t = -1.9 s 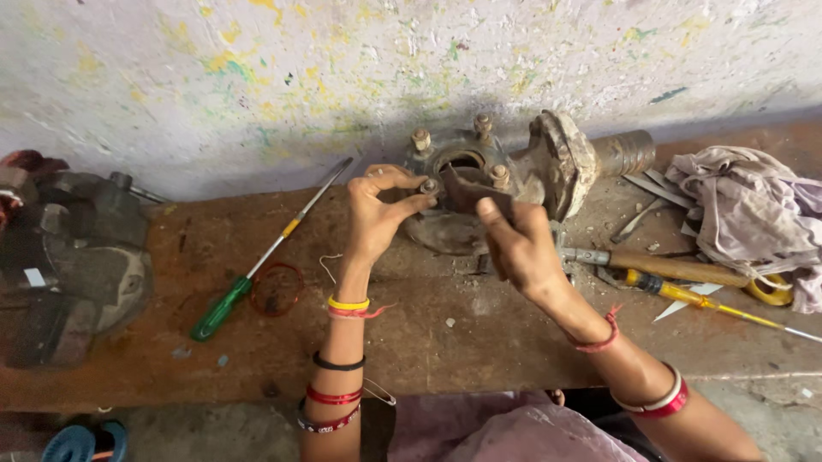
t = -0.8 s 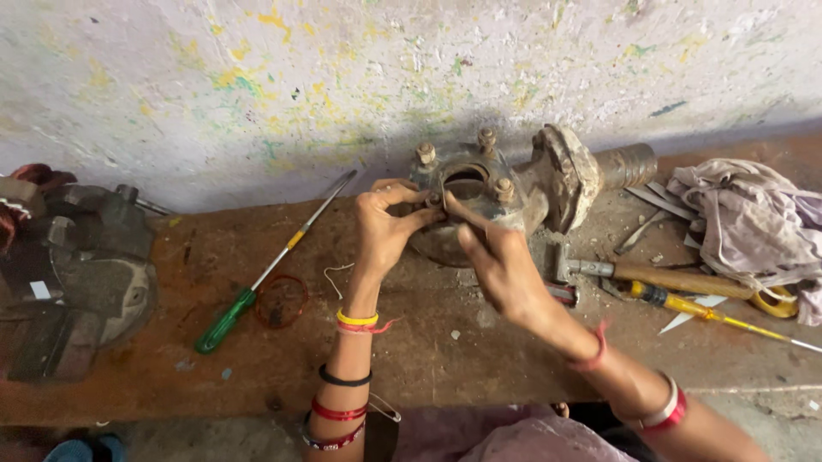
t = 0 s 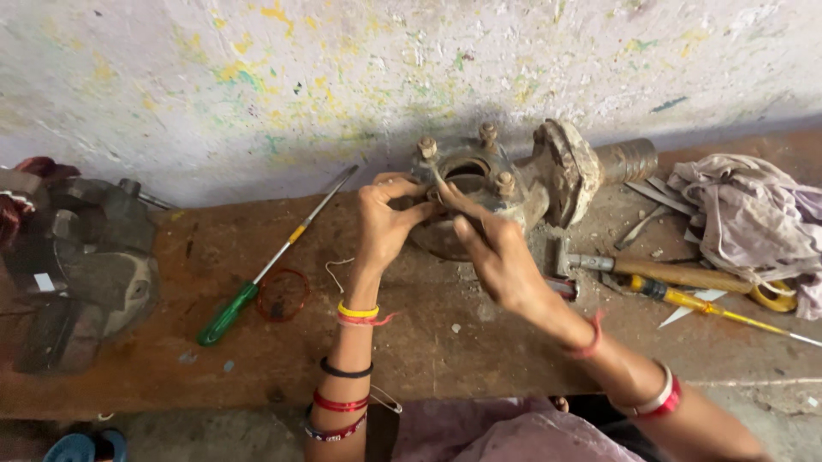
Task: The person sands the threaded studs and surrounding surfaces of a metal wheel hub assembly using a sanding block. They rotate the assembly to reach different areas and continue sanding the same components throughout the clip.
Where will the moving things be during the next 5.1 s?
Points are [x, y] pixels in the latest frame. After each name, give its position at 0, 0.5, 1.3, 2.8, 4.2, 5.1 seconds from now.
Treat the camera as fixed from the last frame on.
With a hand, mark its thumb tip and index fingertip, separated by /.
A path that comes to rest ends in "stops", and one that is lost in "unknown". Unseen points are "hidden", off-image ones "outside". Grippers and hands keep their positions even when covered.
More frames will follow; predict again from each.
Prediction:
dark brown folded sandpaper: [455, 205] [452, 209] [471, 176] [455, 204] [458, 188] [455, 187]
right hand: [452, 216]/[442, 178] [448, 216]/[438, 177] [483, 183]/[461, 180] [458, 226]/[448, 193] [451, 196]/[438, 176] [452, 199]/[445, 207]

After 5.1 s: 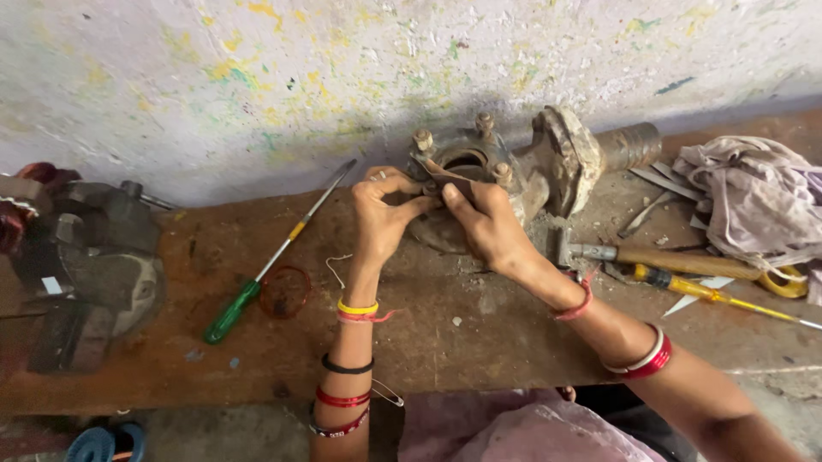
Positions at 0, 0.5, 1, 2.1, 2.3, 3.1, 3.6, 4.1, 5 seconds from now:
dark brown folded sandpaper: [452, 182] [462, 184] [470, 205] [471, 192] [459, 198] [459, 201] [450, 190] [447, 200] [449, 210]
left hand: [432, 198]/[425, 190] [436, 201]/[422, 192] [450, 201]/[439, 177] [429, 202]/[420, 179] [432, 202]/[423, 181] [434, 199]/[424, 182] stops
right hand: [450, 194]/[443, 203] [458, 182]/[451, 207] [479, 203]/[472, 206] [496, 218]/[476, 173] [475, 224]/[453, 186] [463, 215]/[444, 159] [454, 223]/[432, 155] [463, 237]/[431, 173] [471, 239]/[432, 182]

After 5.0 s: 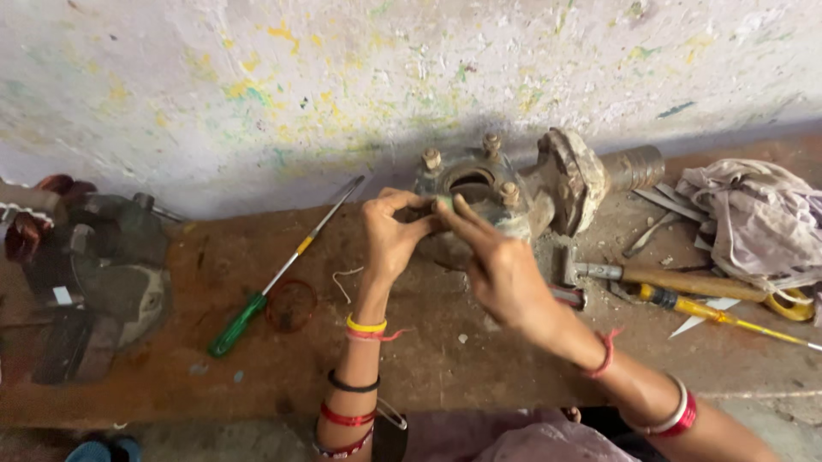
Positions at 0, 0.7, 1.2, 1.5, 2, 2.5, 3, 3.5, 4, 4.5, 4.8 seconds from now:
dark brown folded sandpaper: [459, 225] [447, 210] [447, 214] [441, 209] [458, 198] [468, 214] [467, 228] [468, 229] [468, 225] [456, 216] [465, 233]
right hand: [480, 254]/[442, 197] [455, 240]/[434, 181] [461, 247]/[431, 186] [456, 237]/[427, 178] [465, 229]/[446, 180] [473, 244]/[459, 197] [473, 251]/[452, 188] [473, 254]/[452, 193] [473, 245]/[449, 181] [463, 239]/[440, 172] [468, 245]/[439, 178]

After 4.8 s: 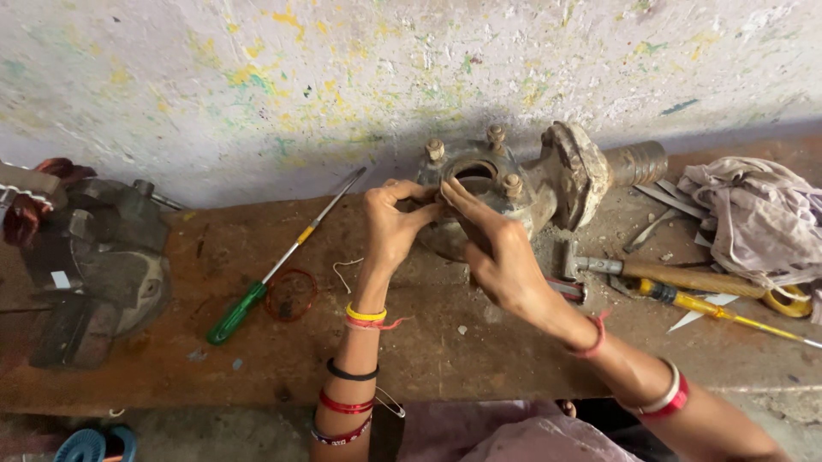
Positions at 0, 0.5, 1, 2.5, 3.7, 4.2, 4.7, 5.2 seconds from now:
dark brown folded sandpaper: [470, 225] [472, 216] [466, 200] [463, 202] [461, 199] [462, 203] [470, 219] [472, 223]
right hand: [473, 237]/[446, 168] [478, 241]/[455, 177] [475, 224]/[449, 165] [471, 229]/[448, 165] [468, 226]/[445, 164] [472, 234]/[453, 170] [473, 240]/[455, 168] [477, 242]/[463, 174]

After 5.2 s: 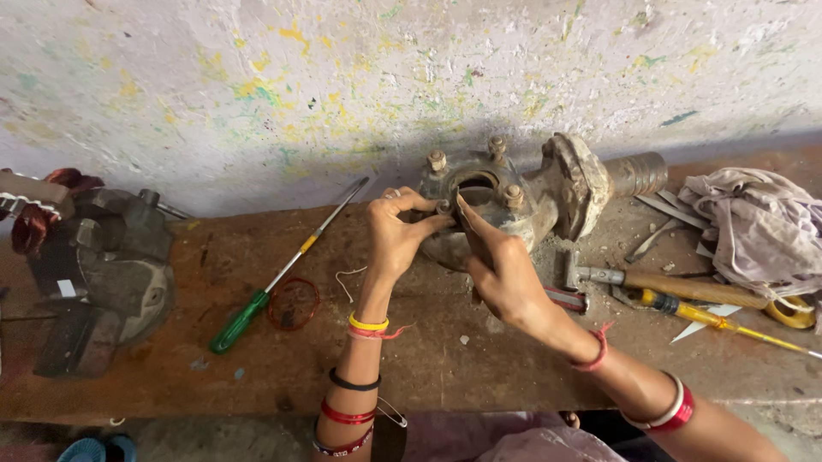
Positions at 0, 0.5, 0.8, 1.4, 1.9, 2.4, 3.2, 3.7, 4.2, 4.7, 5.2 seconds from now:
dark brown folded sandpaper: [474, 235] [471, 235] [474, 236] [467, 231] [460, 215] [459, 211] [586, 135] [607, 173] [594, 93] [538, 124] [528, 126]
left hand: [447, 218]/[437, 204] [445, 219]/[437, 206] [447, 218]/[438, 205] [443, 216]/[437, 201] [441, 214]/[432, 206] [443, 214]/[434, 204] [396, 184]/[351, 150] [395, 186]/[324, 142] [507, 153]/[490, 118] [519, 153]/[487, 101] [511, 150]/[490, 128]
right hand: [478, 254]/[465, 186] [475, 256]/[460, 187] [475, 254]/[460, 188] [474, 251]/[455, 182] [473, 242]/[447, 176] [473, 240]/[446, 180] [580, 171]/[582, 122] [609, 202]/[602, 161] [587, 129]/[587, 83] [553, 150]/[527, 116] [550, 149]/[523, 113]

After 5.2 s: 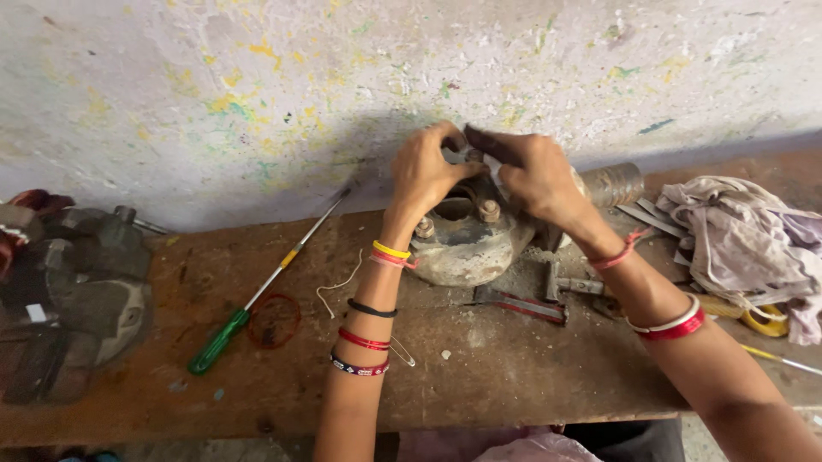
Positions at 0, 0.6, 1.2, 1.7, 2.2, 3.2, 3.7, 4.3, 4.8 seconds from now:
dark brown folded sandpaper: [492, 145] [498, 161] [483, 154] [497, 161] [493, 154] [524, 133] [518, 135] [511, 143] [501, 147]
left hand: [479, 168]/[458, 147] [482, 172]/[436, 86] [482, 170]/[431, 84] [481, 175]/[435, 82] [478, 169]/[430, 82] [481, 172]/[476, 142] [482, 176]/[454, 166] [486, 178]/[472, 146] [479, 174]/[466, 156]
right hand: [514, 168]/[487, 132] [509, 175]/[485, 146] [497, 173]/[477, 145] [507, 172]/[481, 140] [506, 176]/[483, 160] [532, 160]/[520, 126] [534, 164]/[520, 134] [531, 167]/[513, 131] [521, 169]/[498, 125]

